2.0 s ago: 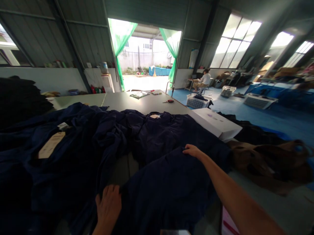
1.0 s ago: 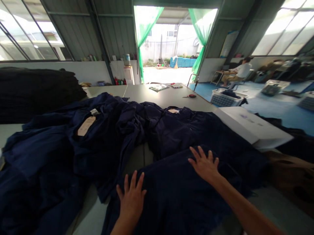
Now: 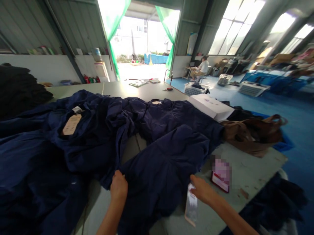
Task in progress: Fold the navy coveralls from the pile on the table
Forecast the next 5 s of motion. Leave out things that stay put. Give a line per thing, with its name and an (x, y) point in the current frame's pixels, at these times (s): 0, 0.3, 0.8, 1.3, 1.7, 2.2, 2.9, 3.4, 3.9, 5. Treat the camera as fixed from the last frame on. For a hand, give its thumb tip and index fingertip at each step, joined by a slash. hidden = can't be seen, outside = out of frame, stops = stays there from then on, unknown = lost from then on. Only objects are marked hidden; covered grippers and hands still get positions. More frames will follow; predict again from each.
navy coverall with hang tags: (159, 173) (161, 172) (161, 170) (162, 170) (163, 168) (164, 166) (152, 195) (155, 192) (137, 198) (54, 211)
left hand: (123, 175)/(122, 174) (126, 176)/(125, 173) (179, 217)/(177, 190) (166, 213)/(173, 194) (163, 205)/(169, 191) (153, 192)/(158, 183) (123, 227)/(114, 208) outside/(110, 230) unknown

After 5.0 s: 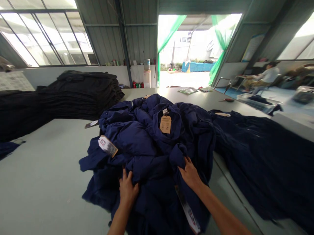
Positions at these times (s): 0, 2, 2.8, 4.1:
navy coverall with hang tags: (159, 199) outside outside (19, 195)
left hand: (135, 181)/(133, 171) outside/(85, 222) (59, 225)/(49, 210) (62, 195)/(58, 183)

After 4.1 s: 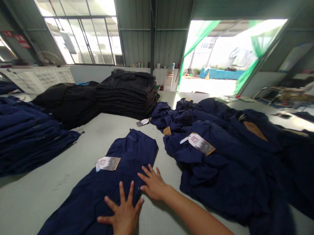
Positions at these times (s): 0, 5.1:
navy coverall with hang tags: (105, 189) (90, 166)
navy hooded coverall with tags: (223, 170) outside
left hand: (139, 197)/(132, 182) outside
right hand: (141, 189)/(139, 173) (248, 223)/(228, 204)

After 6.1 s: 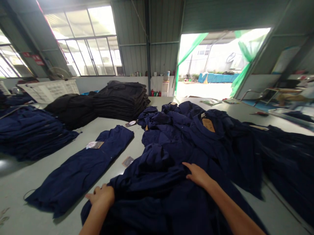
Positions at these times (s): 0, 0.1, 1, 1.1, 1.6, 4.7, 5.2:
navy hooded coverall with tags: (152, 193) (150, 191) (168, 177) (170, 176) (171, 186) (148, 225) (147, 224)
left hand: (113, 195)/(115, 193) (117, 182)/(120, 177) (169, 170)/(169, 157) (174, 166)/(173, 156) (171, 187)/(169, 161) unknown
right hand: (186, 177)/(181, 165) (182, 171)/(177, 158) (185, 166)/(176, 160) (190, 162)/(180, 156) (191, 169)/(183, 156) (169, 197)/(161, 193) (161, 196)/(158, 193)

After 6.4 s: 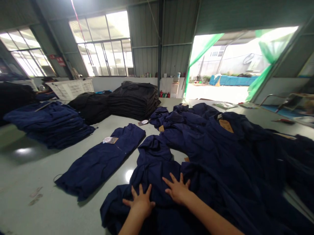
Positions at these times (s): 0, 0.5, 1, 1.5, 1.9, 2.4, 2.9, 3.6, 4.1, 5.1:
navy hooded coverall with tags: (159, 193) (154, 194) (153, 198) (157, 203) (150, 205) (163, 198) (160, 198) (155, 199) (151, 195) (151, 194)
left hand: (153, 204)/(151, 185) (138, 184)/(142, 173) (133, 190)/(136, 181) (134, 195)/(136, 191) unknown
right hand: (167, 187)/(164, 175) (163, 182)/(161, 172) (157, 195)/(158, 181) (153, 224)/(153, 199) (167, 183)/(168, 175) (201, 169)/(205, 153) (197, 175)/(193, 167) (165, 167)/(162, 164) (134, 155)/(135, 156) (148, 192)/(153, 176)

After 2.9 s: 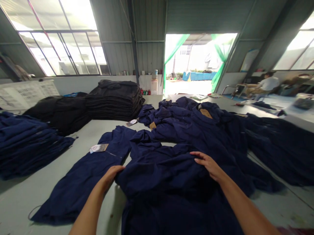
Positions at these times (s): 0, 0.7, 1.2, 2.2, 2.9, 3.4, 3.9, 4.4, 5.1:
navy hooded coverall with tags: (169, 189) (164, 193) (159, 190) (158, 189) (162, 193) (163, 193) (181, 189) (163, 191) (159, 190)
left hand: (123, 167)/(123, 169) (138, 196)/(130, 182) (120, 214)/(128, 206) (140, 192)/(134, 177) (172, 187)/(168, 171) (212, 202)/(200, 194) (214, 198)/(213, 183) (141, 184)/(130, 187) (130, 179)/(134, 170)
right hand: (196, 160)/(190, 153) (166, 160)/(163, 158) (133, 157)/(133, 158) (155, 189)/(155, 173) (194, 188)/(184, 167) (205, 174)/(201, 164) (215, 146)/(212, 150) (185, 177)/(179, 159) (191, 170)/(184, 169)

